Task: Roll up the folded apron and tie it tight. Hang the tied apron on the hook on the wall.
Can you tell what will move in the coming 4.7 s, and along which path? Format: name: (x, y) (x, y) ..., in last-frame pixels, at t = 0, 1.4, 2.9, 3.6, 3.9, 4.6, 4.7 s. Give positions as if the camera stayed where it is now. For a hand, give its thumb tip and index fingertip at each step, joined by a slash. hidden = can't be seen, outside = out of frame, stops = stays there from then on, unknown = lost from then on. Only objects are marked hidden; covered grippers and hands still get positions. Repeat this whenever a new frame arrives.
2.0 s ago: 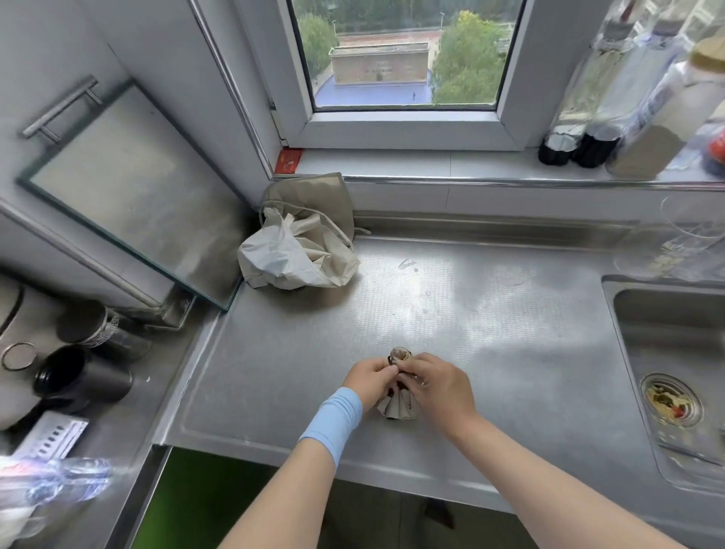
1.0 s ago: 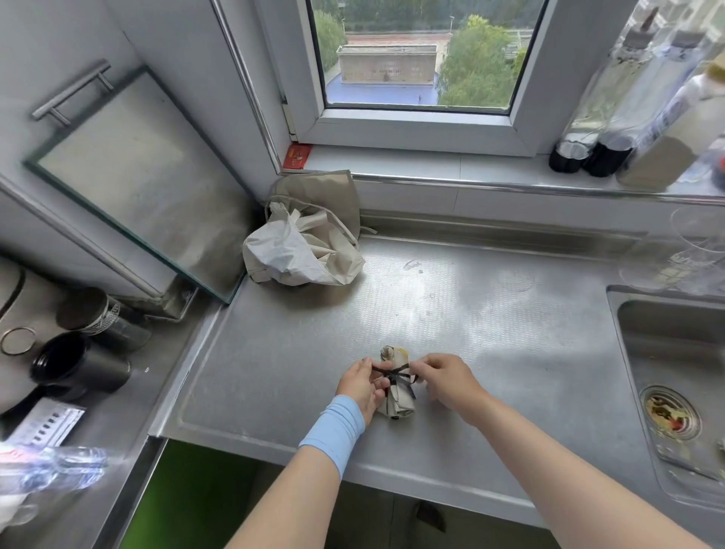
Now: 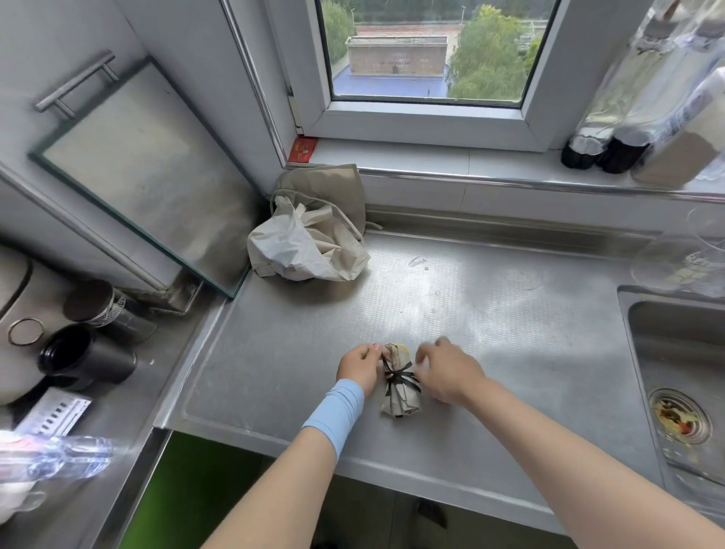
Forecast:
rolled apron with black ties: (400, 380) (350, 293) hidden hidden outside outside hidden
left hand: (375, 347)/(387, 356) (338, 307)/(346, 284) unknown
right hand: (418, 366)/(418, 363) (362, 280)/(350, 271) unknown

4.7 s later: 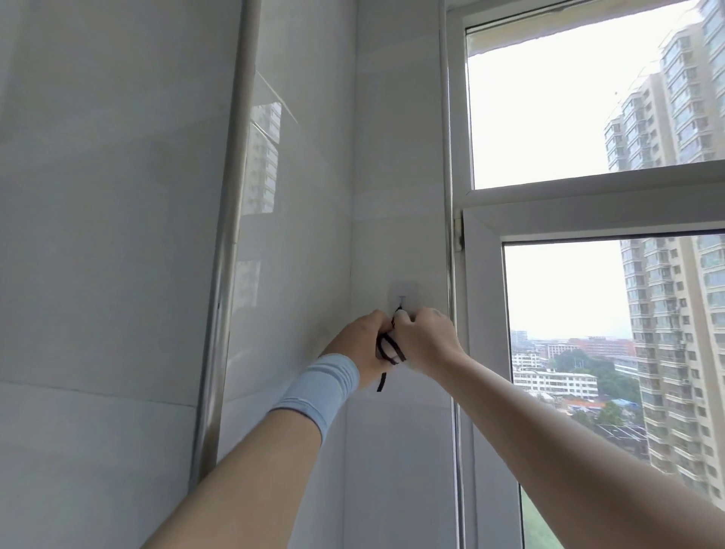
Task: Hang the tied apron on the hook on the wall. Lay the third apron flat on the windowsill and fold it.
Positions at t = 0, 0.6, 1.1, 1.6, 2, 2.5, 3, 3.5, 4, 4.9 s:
left hand: (396, 359)/(389, 334) (366, 355)/(391, 338) (390, 353)/(389, 337) (440, 460)/(435, 460) outside outside outside outside outside unknown
right hand: (407, 318)/(406, 341) (424, 344)/(410, 329) (417, 357)/(404, 329) (453, 468)/(441, 471) outside outside outside outside outside unknown

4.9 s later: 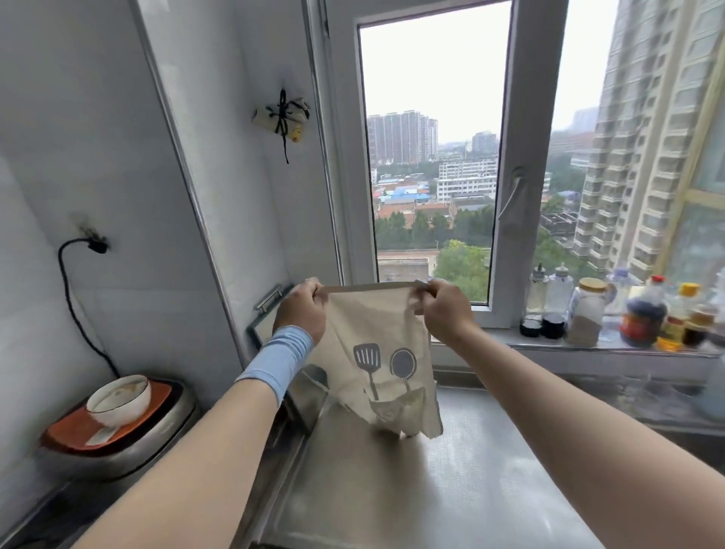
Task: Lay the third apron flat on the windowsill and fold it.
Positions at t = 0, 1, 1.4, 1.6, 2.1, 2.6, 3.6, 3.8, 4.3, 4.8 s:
beige apron with utensil print: (377, 362) (439, 416) (445, 417) (445, 429) (439, 464) (429, 443) (435, 420) (433, 439) (435, 485) (433, 489)
left hand: (320, 290)/(328, 295) (393, 309)/(395, 317) (411, 356)/(403, 342) (411, 376)/(405, 361) (418, 451)/(410, 426) (405, 394)/(407, 394) (407, 368)/(406, 363) (403, 405)/(403, 400) (409, 446)/(399, 433) (411, 463)/(412, 467)
right hand: (425, 294)/(413, 302) (483, 304)/(474, 318) (466, 345)/(465, 354) (460, 368)/(454, 364) (445, 438)/(450, 419) (452, 399)/(453, 395) (460, 365)/(450, 361) (461, 387)/(454, 389) (458, 441)/(454, 442) (469, 473)/(469, 482)

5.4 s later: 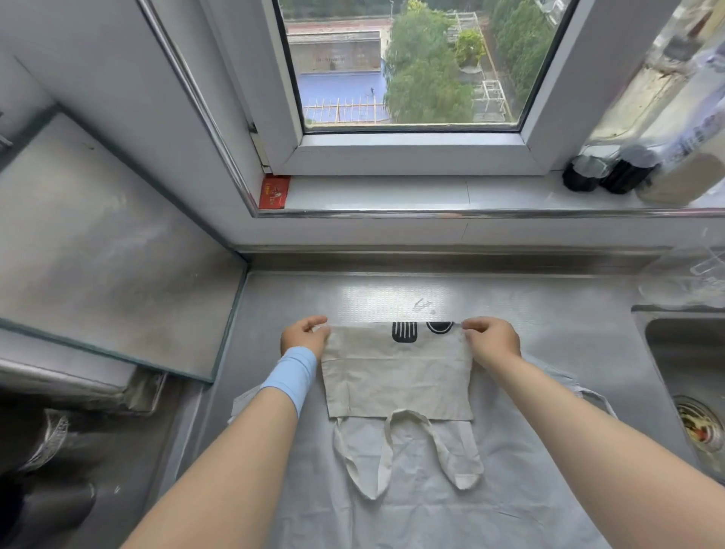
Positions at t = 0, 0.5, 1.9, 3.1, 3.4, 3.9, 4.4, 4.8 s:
beige apron with utensil print: (406, 458) (408, 425) (412, 405) (412, 449) (409, 466) (430, 484) outside (490, 476)
left hand: (326, 330)/(325, 321) (319, 296)/(315, 289) (374, 337)/(352, 305) (253, 474)/(231, 456) (247, 458)/(239, 462) outside outside/(429, 508) (424, 511)/(424, 482)
right hand: (472, 331)/(464, 323) (464, 289)/(464, 283) (415, 326)/(420, 294) (352, 495)/(345, 454) (345, 527)/(349, 465) outside (408, 480)/(419, 495) (504, 487)/(504, 459)

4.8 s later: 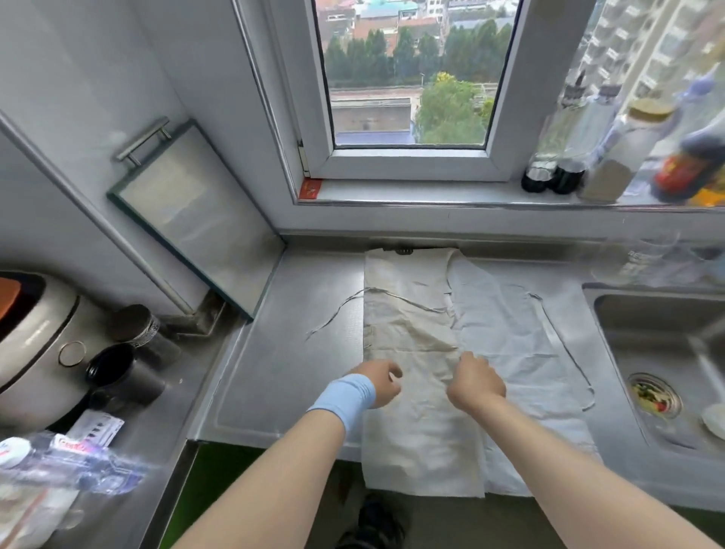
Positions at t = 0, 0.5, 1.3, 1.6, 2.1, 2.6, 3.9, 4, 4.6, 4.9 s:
beige apron with utensil print: (447, 368) (439, 358) (425, 349) (421, 342) (417, 346) (420, 346) (435, 363) (439, 365) (399, 356) (393, 356)
left hand: (397, 383)/(400, 373) (386, 337)/(389, 332) (386, 300)/(390, 281) (368, 258)/(362, 254) (388, 301)/(382, 271) (388, 330)/(379, 317) (468, 405)/(461, 376) (471, 396)/(462, 373) (385, 384)/(383, 379) (350, 383)/(346, 382)
right hand: (459, 380)/(462, 367) (431, 330)/(430, 328) (398, 284)/(397, 285) (415, 258)/(410, 263) (419, 278)/(420, 260) (401, 308)/(408, 289) (514, 402)/(538, 409) (511, 396)/(520, 408) (406, 376)/(395, 375) (420, 376)/(408, 371)

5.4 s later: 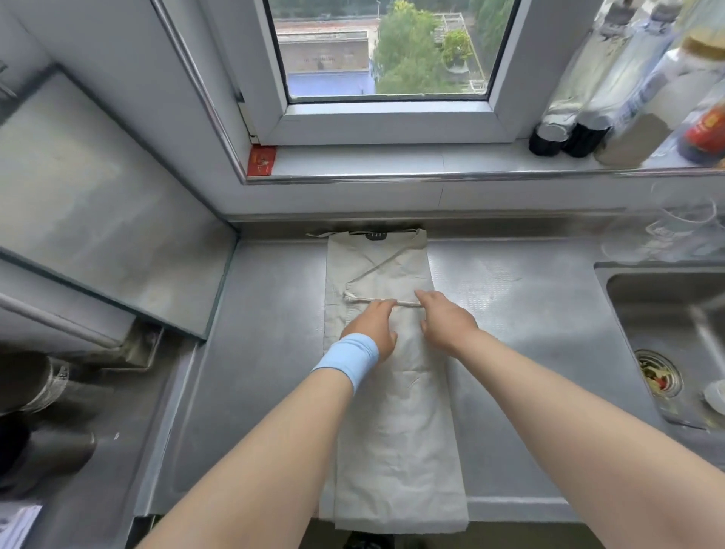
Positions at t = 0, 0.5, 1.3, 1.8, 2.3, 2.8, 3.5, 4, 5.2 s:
beige apron with utensil print: (391, 368) (384, 361) (386, 369) (386, 369) (386, 374) (407, 402) (411, 374) (412, 377) (412, 369)
left hand: (392, 330)/(393, 300) (349, 290)/(349, 300) (349, 380)/(344, 334) (399, 487)/(390, 440) outside/(396, 480) (371, 419)/(370, 417) (390, 313)/(386, 305) (404, 328)/(402, 308) (430, 256)/(427, 243)
right hand: (429, 318)/(419, 293) (360, 291)/(360, 294) (378, 373)/(369, 340) (428, 510)/(407, 451) (433, 511)/(433, 500) (444, 403)/(444, 401) (452, 341)/(443, 337) (452, 303)/(454, 287) (451, 289)/(457, 273)

